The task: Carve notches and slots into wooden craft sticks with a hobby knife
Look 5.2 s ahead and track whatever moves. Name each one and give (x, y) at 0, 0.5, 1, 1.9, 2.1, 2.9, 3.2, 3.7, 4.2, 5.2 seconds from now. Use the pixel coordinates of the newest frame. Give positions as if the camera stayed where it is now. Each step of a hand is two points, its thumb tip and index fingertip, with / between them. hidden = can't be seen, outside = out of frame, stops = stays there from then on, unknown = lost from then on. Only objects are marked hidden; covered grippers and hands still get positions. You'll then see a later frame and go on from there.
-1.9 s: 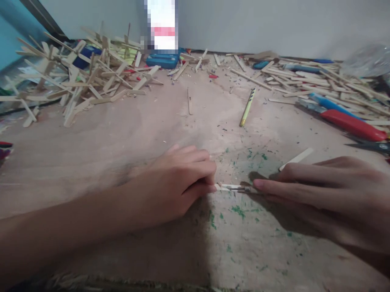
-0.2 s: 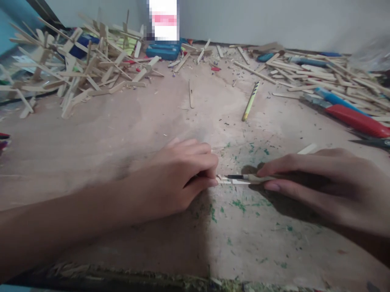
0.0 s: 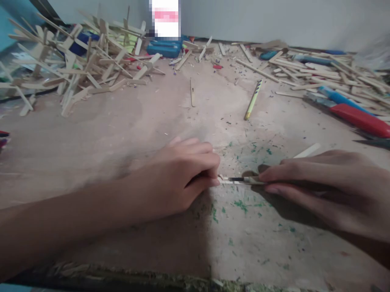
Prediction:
hobby knife with grey-green handle: (255, 180) (253, 181) (251, 184) (254, 183) (252, 185) (251, 183) (255, 181) (247, 184) (249, 183) (263, 175)
left hand: (210, 171)/(203, 186) (211, 172)/(202, 185) (212, 173)/(202, 186) (215, 173)/(203, 186) (221, 176)/(204, 186) (214, 175)/(197, 183) (215, 174)/(199, 185) (215, 173)/(198, 184) (216, 173)/(201, 187) (214, 168)/(203, 189)
right hand: (267, 185)/(252, 186) (259, 180)/(261, 196) (262, 184)/(253, 193) (262, 180)/(254, 191) (262, 188)/(252, 197) (258, 204)/(242, 189) (254, 211)/(245, 187) (251, 193)/(245, 194) (255, 185)/(249, 193) unknown

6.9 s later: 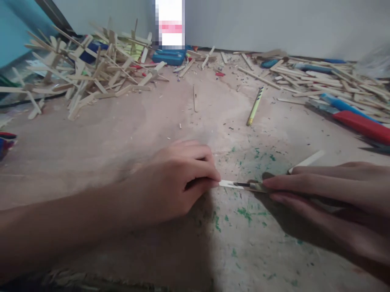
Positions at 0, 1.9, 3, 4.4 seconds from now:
hobby knife with grey-green handle: (258, 187) hidden (254, 186) (263, 171)

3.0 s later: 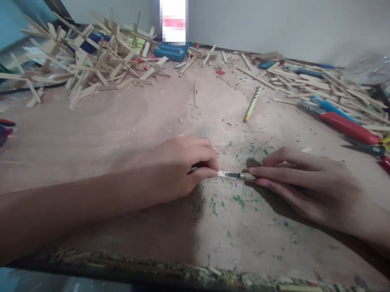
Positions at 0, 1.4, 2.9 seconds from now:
hobby knife with grey-green handle: (249, 177) (258, 161) (279, 162)
slotted wooden craft stick: (225, 174) (234, 176) (238, 126)
yellow patterned pencil: (252, 105) (252, 105) (271, 101)
left hand: (212, 164)/(211, 177) (210, 164)/(211, 180) (226, 133)/(212, 131)
right hand: (261, 181)/(245, 178) (267, 165)/(256, 166) (265, 116)/(269, 101)

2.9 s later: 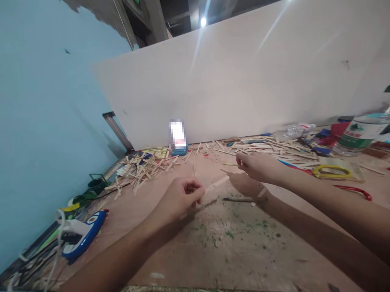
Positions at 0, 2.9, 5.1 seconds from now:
hobby knife with grey-green handle: (239, 200) (239, 200) (228, 188)
slotted wooden craft stick: (214, 185) (205, 185) (205, 185)
plain wooden craft stick: (262, 193) (219, 196) (208, 210)
yellow patterned pencil: (234, 165) (245, 165) (245, 165)
left hand: (209, 190)/(204, 191) (209, 195)/(211, 200) (200, 212)/(198, 221)
right hand: (238, 172)/(238, 162) (226, 201)/(225, 197) (210, 195)/(222, 204)

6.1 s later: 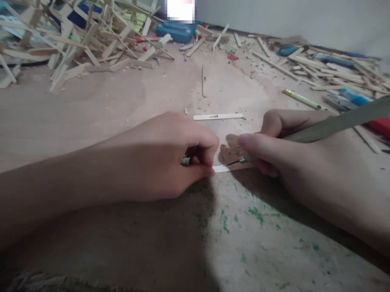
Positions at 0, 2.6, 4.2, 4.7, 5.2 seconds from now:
hobby knife with grey-green handle: (311, 133) (310, 143) (321, 141) (324, 141) (326, 141)
plain wooden craft stick: (230, 167) (229, 167) (228, 164) (224, 166) (220, 159)
left hand: (204, 165)/(197, 176) (204, 163)/(195, 176) (204, 159)/(193, 172) (212, 153)/(222, 156) (218, 176)/(232, 150)
right hand: (239, 141)/(270, 168) (251, 146)/(282, 169) (243, 133)/(274, 165) unknown

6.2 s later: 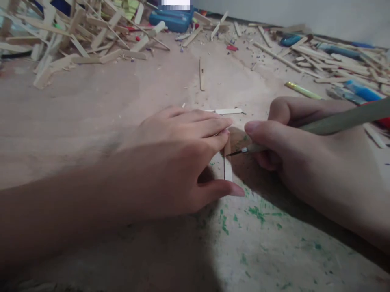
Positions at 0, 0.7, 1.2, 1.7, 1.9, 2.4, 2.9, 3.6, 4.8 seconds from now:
hobby knife with grey-green handle: (317, 128) (316, 133) (315, 134) (313, 136) (313, 136) (315, 138) (319, 139) (353, 126) (320, 123)
plain wooden craft stick: (228, 160) (227, 160) (226, 158) (227, 159) (227, 158) (227, 160) (227, 159) (224, 159) (233, 150)
left hand: (241, 194)/(229, 150) (239, 190)/(231, 144) (228, 182)/(227, 141) (238, 195)/(231, 146) (238, 196)/(235, 146) (239, 200)/(231, 147) (237, 193)/(232, 143) (235, 189)/(236, 138) (208, 141)/(220, 160)

